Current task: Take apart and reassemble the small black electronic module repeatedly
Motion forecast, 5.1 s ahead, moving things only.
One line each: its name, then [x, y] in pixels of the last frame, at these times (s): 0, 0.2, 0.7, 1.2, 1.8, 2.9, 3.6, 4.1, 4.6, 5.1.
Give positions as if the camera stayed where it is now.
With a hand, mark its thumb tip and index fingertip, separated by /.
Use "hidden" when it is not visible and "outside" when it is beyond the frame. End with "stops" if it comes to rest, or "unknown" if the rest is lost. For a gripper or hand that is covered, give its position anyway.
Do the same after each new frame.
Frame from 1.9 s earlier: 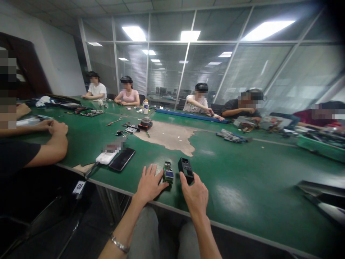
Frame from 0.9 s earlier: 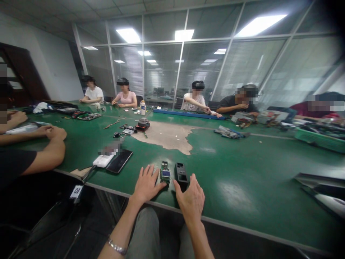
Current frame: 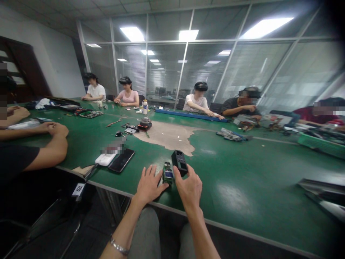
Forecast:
black plastic module casing: [180, 163] [174, 162] [168, 168] [168, 172] [168, 172] [176, 164] [184, 174] [184, 176] [185, 176] [184, 172]
right hand: [177, 168]/[184, 165] [171, 166]/[177, 163] [165, 169]/[171, 171] [164, 177]/[173, 173] [164, 178]/[173, 173] [171, 171]/[179, 166] [181, 179]/[189, 176] [179, 182]/[196, 176] [180, 181]/[197, 176] [181, 176]/[186, 174]

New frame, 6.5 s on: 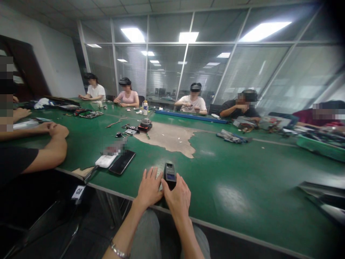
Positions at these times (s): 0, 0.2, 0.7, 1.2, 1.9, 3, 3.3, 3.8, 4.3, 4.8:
black plastic module casing: [170, 175] [170, 175] [170, 174] [178, 166] [187, 178] [188, 176] [176, 169] [174, 173] [172, 175] [171, 175]
right hand: [165, 181]/[176, 175] [166, 180]/[174, 175] [166, 181]/[173, 178] [174, 172]/[180, 167] [183, 183]/[191, 181] [186, 181]/[191, 178] [174, 173]/[178, 172] [171, 175]/[176, 176] [168, 183]/[178, 178] [168, 180]/[175, 176]

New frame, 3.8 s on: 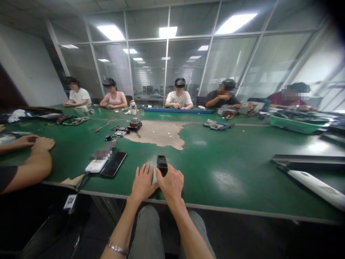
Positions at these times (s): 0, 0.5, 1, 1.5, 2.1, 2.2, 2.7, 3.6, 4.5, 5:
black plastic module casing: [162, 165] [161, 168] [161, 168] [162, 164] [178, 166] [178, 168] [179, 170] [178, 170] [162, 165] [162, 168]
right hand: [160, 168]/[164, 168] [158, 176]/[168, 170] [158, 173]/[165, 169] [159, 169]/[163, 166] [174, 169]/[181, 166] [175, 172]/[182, 169] [174, 175]/[189, 168] [175, 175]/[184, 170] [159, 169]/[164, 166] [158, 175]/[168, 167]

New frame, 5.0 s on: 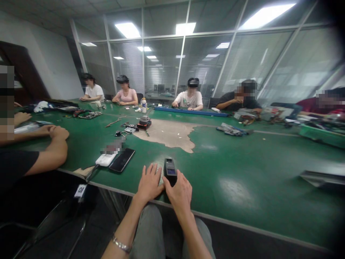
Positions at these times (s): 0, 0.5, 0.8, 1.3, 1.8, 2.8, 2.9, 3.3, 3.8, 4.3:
black plastic module casing: [170, 170] [170, 170] [169, 171] [168, 169] [174, 160] [186, 174] [187, 173] [187, 173] [187, 174] [188, 171]
right hand: [166, 177]/[177, 170] [166, 175]/[175, 170] [164, 176]/[176, 171] [164, 175]/[172, 172] [169, 166]/[175, 162] [182, 179]/[192, 174] [181, 180]/[196, 173] [183, 180]/[199, 173] [183, 180]/[195, 175] [184, 176]/[191, 172]

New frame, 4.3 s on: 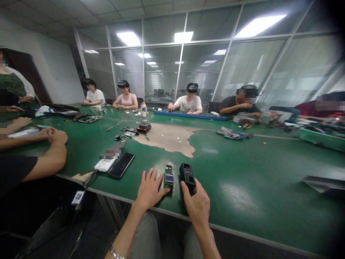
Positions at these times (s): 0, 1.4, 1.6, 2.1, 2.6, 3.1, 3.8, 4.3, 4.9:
black plastic module casing: [188, 177] [168, 173] [168, 173] [169, 175] [171, 169] [189, 175] stops
left hand: [170, 189]/[164, 174] [162, 189]/[161, 172] [163, 188]/[162, 173] [163, 187]/[162, 173] [166, 189]/[162, 173] [170, 190]/[162, 173] [171, 190]/[162, 174] [163, 182]/[164, 175] [163, 188]/[161, 175]
right hand: [184, 182]/[191, 178] [164, 178]/[175, 171] [165, 178]/[174, 171] [164, 180]/[173, 176] [167, 173]/[174, 169] [185, 180]/[193, 176] [183, 185]/[201, 178] [184, 185]/[194, 179] [186, 182]/[193, 178]

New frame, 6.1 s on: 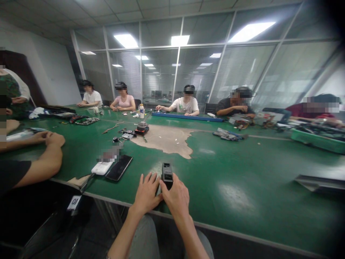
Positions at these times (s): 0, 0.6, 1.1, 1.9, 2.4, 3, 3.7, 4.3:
black plastic module casing: [167, 174] [167, 178] [167, 178] [185, 180] [187, 183] [188, 183] [173, 174] [167, 178]
left hand: [162, 192]/[162, 178] [162, 192]/[162, 177] [162, 194]/[162, 177] [167, 191]/[163, 178] [169, 195]/[164, 178] [168, 193]/[164, 179] [166, 193]/[162, 178] [162, 193]/[161, 177]
right hand: [164, 180]/[169, 175] [162, 184]/[172, 176] [162, 182]/[169, 177] [181, 184]/[189, 178] [180, 188]/[198, 181] [185, 190]/[195, 182] [170, 178]/[175, 172] [164, 182]/[171, 175]

